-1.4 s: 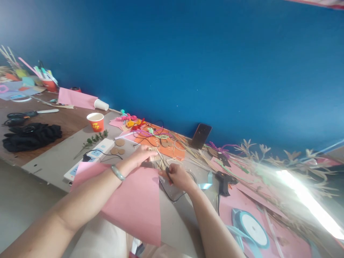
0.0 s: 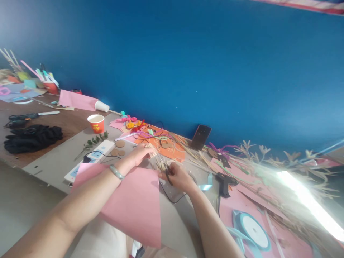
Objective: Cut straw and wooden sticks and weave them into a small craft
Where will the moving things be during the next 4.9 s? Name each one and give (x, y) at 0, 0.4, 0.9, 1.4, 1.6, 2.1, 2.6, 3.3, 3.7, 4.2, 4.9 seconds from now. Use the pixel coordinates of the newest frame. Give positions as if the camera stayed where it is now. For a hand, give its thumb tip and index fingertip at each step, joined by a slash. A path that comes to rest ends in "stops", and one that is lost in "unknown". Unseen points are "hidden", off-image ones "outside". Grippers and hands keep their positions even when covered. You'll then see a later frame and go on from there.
tan straw piece: (154, 150) (154, 151) (155, 150) (155, 151) (155, 151) (155, 155) (155, 157) (153, 150) stops
left hand: (154, 152)/(153, 152) (156, 155)/(156, 153) (159, 156)/(156, 150) (159, 156)/(156, 150) (159, 155)/(155, 150) (161, 160)/(158, 155) (160, 161)/(156, 155) (157, 156)/(154, 150) stops

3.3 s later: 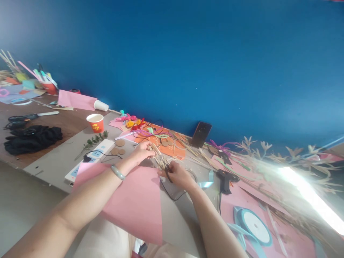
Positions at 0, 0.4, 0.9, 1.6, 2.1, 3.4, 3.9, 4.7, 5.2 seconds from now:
left hand: (157, 154)/(154, 148) (158, 154)/(154, 148) (159, 154)/(155, 148) (159, 155)/(155, 149) (161, 159)/(157, 153) (156, 153)/(153, 148) (158, 156)/(154, 148) (161, 159)/(157, 151) (161, 160)/(156, 151)

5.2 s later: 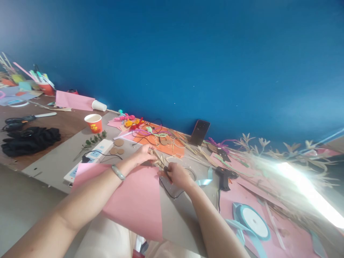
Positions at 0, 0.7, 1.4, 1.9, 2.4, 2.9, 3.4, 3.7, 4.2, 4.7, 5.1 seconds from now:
black-handled scissors: (164, 167) (164, 167) (170, 160) (174, 158) (173, 157) (166, 162) (165, 163) stops
tan straw piece: (154, 153) (155, 155) (161, 157) (160, 159) (157, 154) (154, 147) (155, 147) (155, 147) (155, 147) (156, 150) (156, 152)
left hand: (160, 159)/(155, 150) (159, 162)/(157, 152) (162, 162)/(159, 153) (162, 161)/(161, 158) (160, 151)/(156, 155) (155, 148)/(152, 151) (156, 150)/(154, 152) (156, 151)/(155, 153) (157, 150)/(154, 153) (159, 155)/(156, 157) (160, 156)/(156, 158)
right hand: (160, 172)/(170, 176) (158, 171)/(169, 177) (163, 163)/(173, 163) (167, 159)/(173, 159) (166, 160)/(174, 160) (162, 169)/(171, 168) (162, 169)/(171, 168) (162, 169)/(171, 168) (162, 168)/(172, 171) stops

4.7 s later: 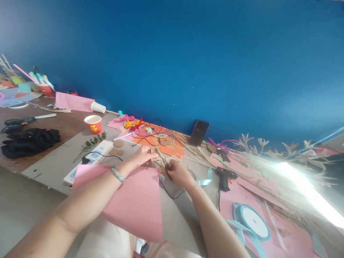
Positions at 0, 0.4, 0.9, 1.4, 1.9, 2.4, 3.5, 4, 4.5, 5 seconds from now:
black-handled scissors: (166, 165) (165, 166) (166, 167) (166, 163) (166, 164) (165, 164) (165, 166) (165, 167) (170, 160) (175, 159)
tan straw piece: (155, 151) (156, 153) (156, 156) (155, 151) (155, 150) (155, 150) (156, 154) (156, 155) (162, 157) (161, 158)
left hand: (159, 155)/(156, 158) (159, 157)/(156, 159) (160, 160)/(154, 161) (155, 154)/(153, 153) (156, 153)/(153, 151) (158, 153)/(154, 152) (160, 159)/(157, 159) (160, 160)/(157, 159) (163, 163)/(159, 162) (162, 159)/(160, 160)
right hand: (161, 171)/(171, 171) (161, 171)/(171, 173) (161, 172)/(171, 176) (163, 170)/(172, 169) (161, 171)/(171, 170) (161, 171)/(171, 172) (160, 172)/(170, 173) (161, 171)/(171, 174) (160, 164)/(170, 162) (165, 160)/(173, 160)

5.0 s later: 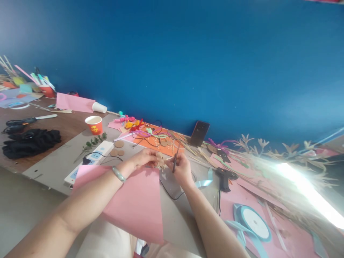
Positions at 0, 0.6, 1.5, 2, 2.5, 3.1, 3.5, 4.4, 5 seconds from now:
black-handled scissors: (175, 160) (171, 161) (166, 164) stops
tan straw piece: (162, 158) (156, 149) (156, 149) (155, 149) (155, 150) (156, 153) (157, 154) (154, 149) (153, 149)
left hand: (162, 160)/(160, 160) (158, 150)/(156, 153) (157, 152)/(157, 152) (157, 151)/(156, 152) (159, 154)/(158, 155) (160, 159)/(159, 159) (161, 159)/(158, 160) (157, 153)/(155, 151) (158, 154)/(153, 148)
right hand: (165, 160)/(173, 160) (164, 163)/(173, 163) (162, 170)/(170, 169) (162, 170)/(172, 170) (162, 171)/(172, 170) (161, 172)/(170, 172) (161, 172)/(171, 174) (162, 171)/(171, 170) (162, 172)/(172, 171)

